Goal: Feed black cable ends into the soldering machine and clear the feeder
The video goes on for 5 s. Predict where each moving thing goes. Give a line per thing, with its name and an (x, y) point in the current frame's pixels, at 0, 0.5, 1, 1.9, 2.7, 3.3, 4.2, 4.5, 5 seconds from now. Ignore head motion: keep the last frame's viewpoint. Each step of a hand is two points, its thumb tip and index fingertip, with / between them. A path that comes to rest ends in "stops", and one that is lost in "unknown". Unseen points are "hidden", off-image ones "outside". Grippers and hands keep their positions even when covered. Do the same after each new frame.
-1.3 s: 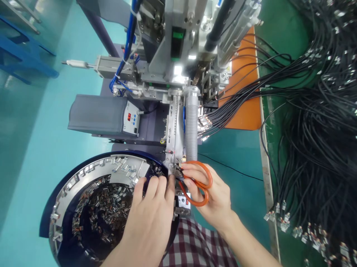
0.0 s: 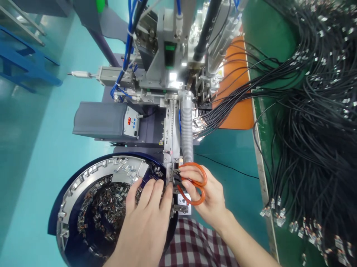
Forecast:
orange-handled scissors: (190, 182) (198, 183) (232, 219) (195, 174) (187, 173) (270, 127) (262, 129) stops
left hand: (163, 200)/(170, 185) (162, 235)/(173, 211) outside/(176, 257) (167, 249)/(162, 229) (166, 250)/(163, 233) unknown
right hand: (186, 182)/(182, 175) (196, 183)/(190, 178) (228, 203)/(220, 203) (201, 172)/(192, 168) (189, 176)/(183, 172) (276, 135)/(263, 134) (171, 173)/(169, 160) (169, 167)/(166, 161) (171, 164)/(168, 159)

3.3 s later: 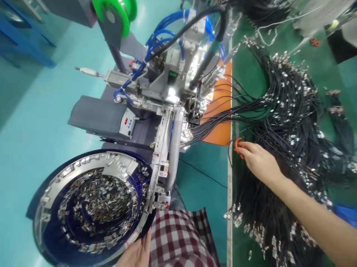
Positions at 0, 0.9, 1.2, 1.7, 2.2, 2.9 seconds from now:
right hand: (243, 154)/(235, 152) (158, 173)/(158, 162) (157, 168)/(155, 162) (159, 166)/(157, 161) (161, 163)/(160, 162) (162, 165)/(158, 162)

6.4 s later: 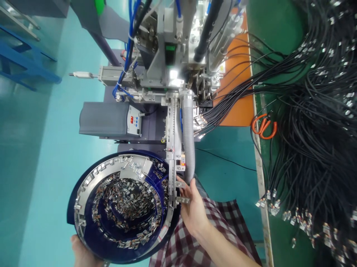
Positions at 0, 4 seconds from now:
left hand: (84, 231)/(89, 235) (84, 230)/(81, 241)
right hand: (192, 177)/(177, 174) (195, 186)/(179, 185)

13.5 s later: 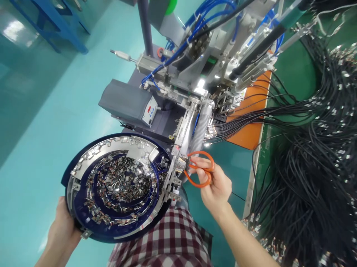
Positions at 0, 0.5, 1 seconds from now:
right hand: (199, 173)/(197, 166) (192, 171)/(190, 163) (200, 173)/(199, 165)

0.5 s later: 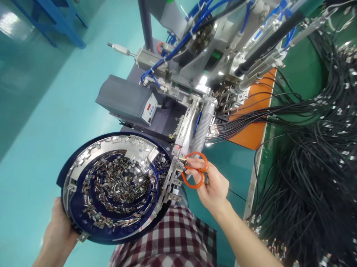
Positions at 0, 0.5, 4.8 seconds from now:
orange-handled scissors: (193, 168) (202, 170) (196, 168)
right hand: (194, 172)/(191, 165) (202, 174)/(201, 167) (197, 171)/(195, 164)

